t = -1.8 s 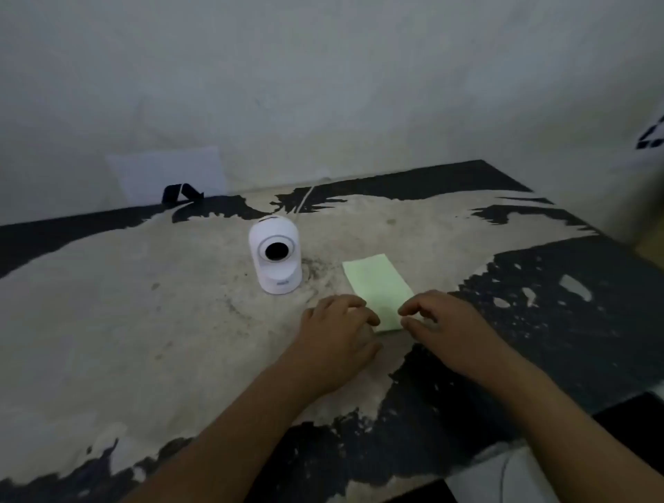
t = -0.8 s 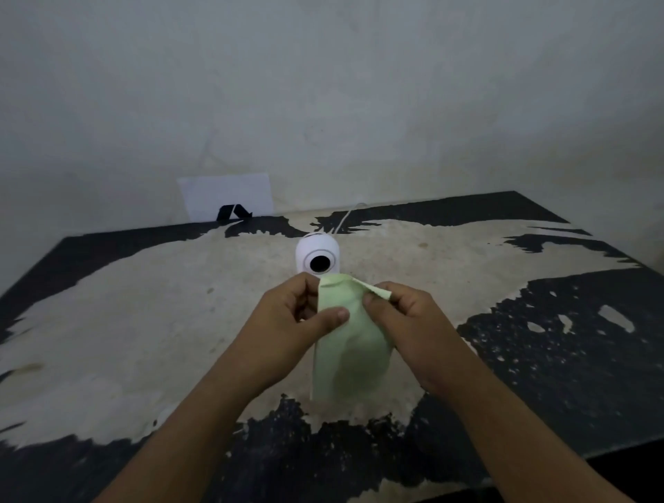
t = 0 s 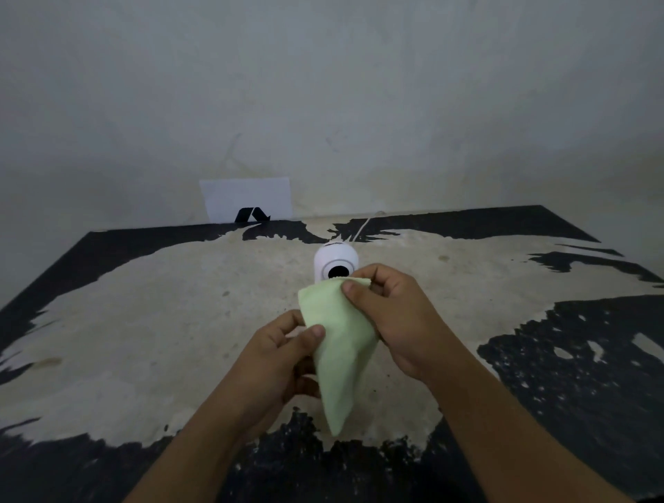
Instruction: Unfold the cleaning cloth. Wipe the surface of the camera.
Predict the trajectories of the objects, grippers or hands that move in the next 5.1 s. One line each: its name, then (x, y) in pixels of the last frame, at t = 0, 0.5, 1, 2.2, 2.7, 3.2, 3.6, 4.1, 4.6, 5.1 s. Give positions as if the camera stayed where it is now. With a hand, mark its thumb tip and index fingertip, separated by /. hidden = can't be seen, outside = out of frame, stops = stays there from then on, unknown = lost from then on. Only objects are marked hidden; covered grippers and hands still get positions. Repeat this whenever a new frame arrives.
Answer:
light green cleaning cloth: (340, 344) (334, 348) (319, 361) (364, 284) (360, 284) (360, 286) (363, 270) (359, 302) (277, 294) (309, 277)
left hand: (324, 333)/(334, 327) (308, 334)/(315, 337) (291, 330)/(307, 337) (350, 304)/(320, 264) (351, 305)/(321, 265) (349, 307)/(321, 265) (350, 307)/(321, 265) (319, 292)/(307, 257) (275, 281)/(273, 288) (318, 279)/(329, 261)
right hand: (343, 285)/(342, 289) (339, 319)/(340, 287) (365, 331)/(334, 315) (353, 281)/(349, 270) (349, 287)/(351, 266) (347, 291)/(347, 273) (350, 281)/(340, 263) (364, 292)/(347, 291) (358, 250)/(355, 249) (343, 249)/(343, 245)

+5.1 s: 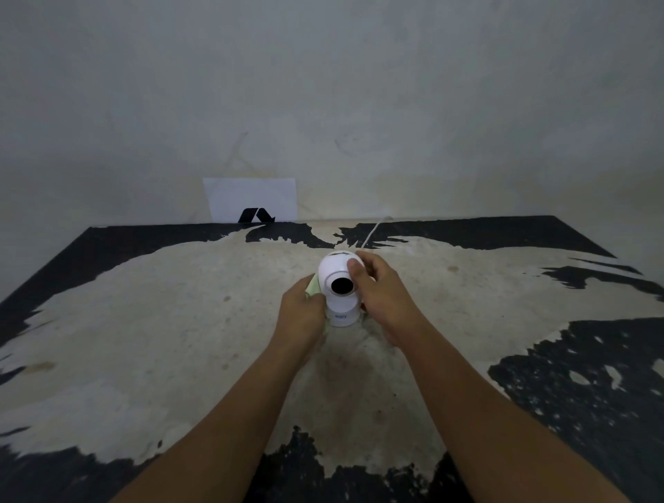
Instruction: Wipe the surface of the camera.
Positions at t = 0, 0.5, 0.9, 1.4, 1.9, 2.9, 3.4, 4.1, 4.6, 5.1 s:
light green cleaning cloth: (313, 287) (318, 285) (319, 292) (317, 297) (342, 304) (318, 266) (348, 242) (358, 265) (364, 280) (352, 316)
left hand: (323, 290)/(336, 272) (329, 282)/(333, 266) (335, 292)/(333, 275) (323, 307)/(333, 314) (329, 285)/(346, 260) (350, 307)/(326, 277) (338, 309)/(316, 279) (346, 299)/(330, 278) (354, 312)/(324, 274) (329, 315)/(308, 276)
right hand: (351, 260)/(351, 254) (351, 261)/(351, 255) (352, 262)/(353, 254) (351, 262)/(353, 254) (352, 276)/(346, 266) (308, 268)/(310, 250) (297, 287)/(326, 245) (297, 271)/(319, 249) (340, 271)/(350, 287) (356, 309)/(342, 316)

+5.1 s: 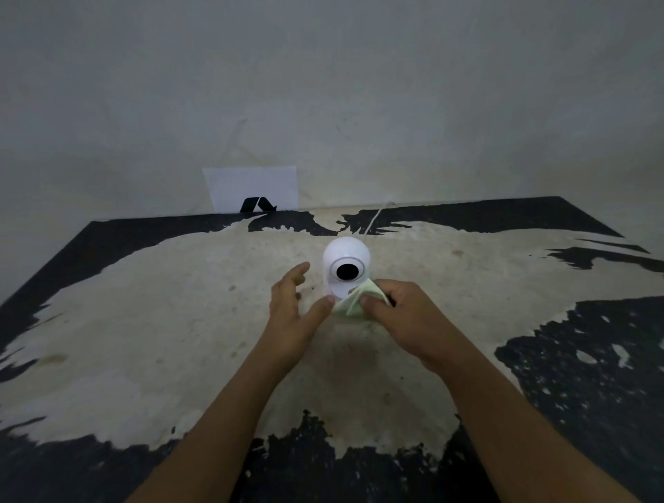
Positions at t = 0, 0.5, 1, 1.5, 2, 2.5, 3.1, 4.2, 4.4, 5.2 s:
light green cleaning cloth: (358, 302) (334, 296) (363, 301) (348, 303) (345, 299) (357, 304) (346, 306) (336, 308) (326, 310) (345, 305)
left hand: (335, 301)/(313, 264) (327, 287)/(325, 284) (367, 283)/(329, 261) (348, 295)/(328, 267) (345, 290)/(327, 270) (364, 286)/(330, 266) (337, 307)/(320, 281) (316, 264)/(338, 238) (313, 262)/(337, 238) (320, 255)/(342, 241)
right hand: (362, 295)/(348, 302) (354, 230)/(350, 226) (345, 238)/(344, 238) (346, 238)/(345, 238) (347, 237)/(345, 238) (346, 238)/(345, 238) (346, 238)/(346, 238) (329, 297)/(363, 265) (321, 293)/(366, 265) (345, 295)/(366, 291)

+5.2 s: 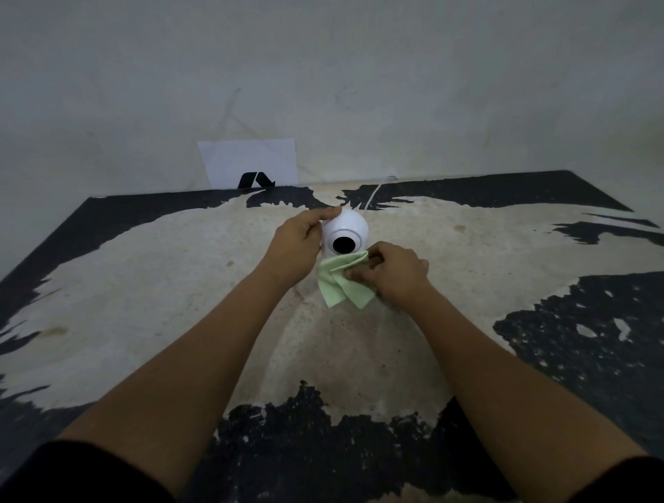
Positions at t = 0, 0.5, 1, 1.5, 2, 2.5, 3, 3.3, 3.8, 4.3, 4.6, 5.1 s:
light green cleaning cloth: (343, 279) (336, 288) (359, 252) (337, 246) (360, 240) (336, 247) (351, 255) (346, 250) (333, 254) (356, 260) (348, 243) (376, 177)
left hand: (317, 229)/(340, 214) (323, 224)/(339, 213) (332, 213)/(338, 205) (326, 238)/(323, 221) (361, 241)/(330, 221) (330, 241)/(326, 226) (351, 249)/(332, 224) (347, 245)/(330, 227) (313, 249)/(327, 225) (345, 247)/(330, 224) (328, 233)/(331, 223) (331, 191)/(336, 187)
right hand: (343, 270)/(365, 265) (341, 281)/(361, 264) (366, 238)/(372, 252) (362, 195)/(351, 201) (358, 213)/(347, 212) (355, 209)/(349, 209) (357, 209)/(349, 209) (356, 210)/(348, 211) (356, 210)/(349, 209) (358, 210)/(349, 209) (362, 209)/(351, 209) (384, 169)/(392, 177)

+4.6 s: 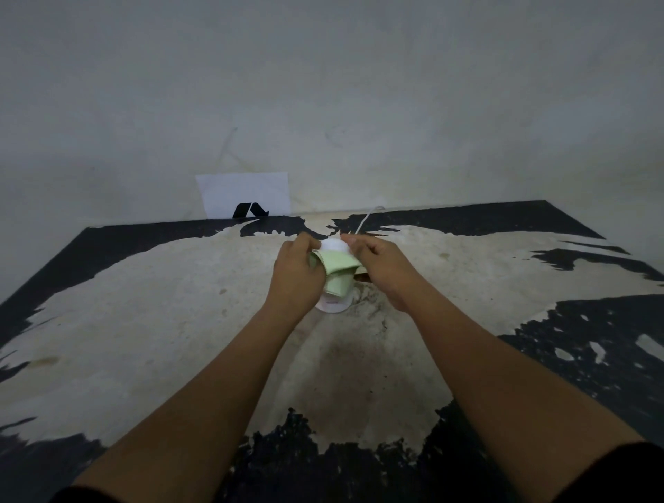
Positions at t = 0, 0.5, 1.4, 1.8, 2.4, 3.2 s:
light green cleaning cloth: (336, 271) (360, 210) (354, 253) (340, 243) (331, 271) (315, 319)
left hand: (317, 262)/(319, 252) (319, 223)/(324, 219) (322, 243)/(305, 223) (324, 244)/(333, 231) (309, 232)/(337, 255) (308, 303)/(320, 298)
right hand: (348, 239)/(339, 239) (368, 203)/(375, 211) (361, 227)/(330, 245) (355, 218)/(359, 218) (348, 243)/(357, 239) (333, 290)/(331, 293)

